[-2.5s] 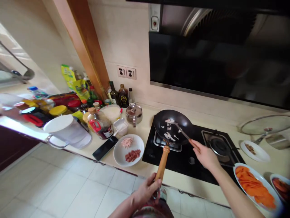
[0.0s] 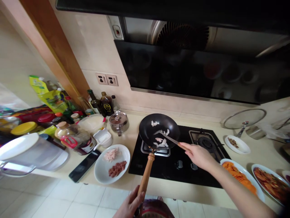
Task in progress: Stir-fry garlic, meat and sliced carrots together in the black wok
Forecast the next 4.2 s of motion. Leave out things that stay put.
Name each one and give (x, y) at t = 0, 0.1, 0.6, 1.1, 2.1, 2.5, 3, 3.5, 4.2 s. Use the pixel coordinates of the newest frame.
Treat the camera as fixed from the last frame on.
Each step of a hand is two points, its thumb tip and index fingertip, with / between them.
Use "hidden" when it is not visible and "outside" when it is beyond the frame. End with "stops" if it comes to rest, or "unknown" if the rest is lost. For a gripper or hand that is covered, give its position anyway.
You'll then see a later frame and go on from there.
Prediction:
metal spatula with wooden handle: (174, 142) (178, 144) (167, 133) (187, 143) (171, 135) (172, 137) (179, 138) (179, 137) (173, 134)
right hand: (188, 150)/(181, 143) (197, 155)/(187, 147) (178, 143)/(173, 136) (212, 148)/(202, 142) (185, 142)/(178, 136) (188, 143)/(180, 138) (197, 146)/(187, 139) (199, 139)/(189, 137) (189, 143)/(181, 137)

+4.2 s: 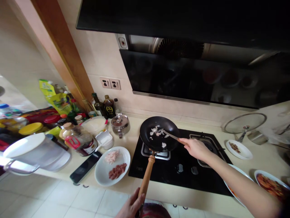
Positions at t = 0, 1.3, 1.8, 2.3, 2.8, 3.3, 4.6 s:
metal spatula with wooden handle: (174, 137) (183, 147) (170, 138) (178, 139) (174, 148) (180, 135) (185, 138)
right hand: (190, 146)/(181, 140) (201, 157)/(192, 149) (183, 148)/(177, 141) (188, 148)/(183, 141) (191, 157)/(183, 150) (186, 134)/(188, 136) (190, 133)/(189, 136)

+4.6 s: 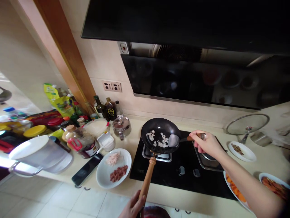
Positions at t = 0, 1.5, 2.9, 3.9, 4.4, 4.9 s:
metal spatula with wooden handle: (185, 139) (176, 144) (176, 148) (174, 138) (173, 149) (175, 146)
right hand: (190, 134)/(189, 137) (188, 150)/(184, 148) (191, 160)/(183, 155) (186, 144)/(185, 143) (191, 153)/(189, 152) (189, 148)/(188, 148)

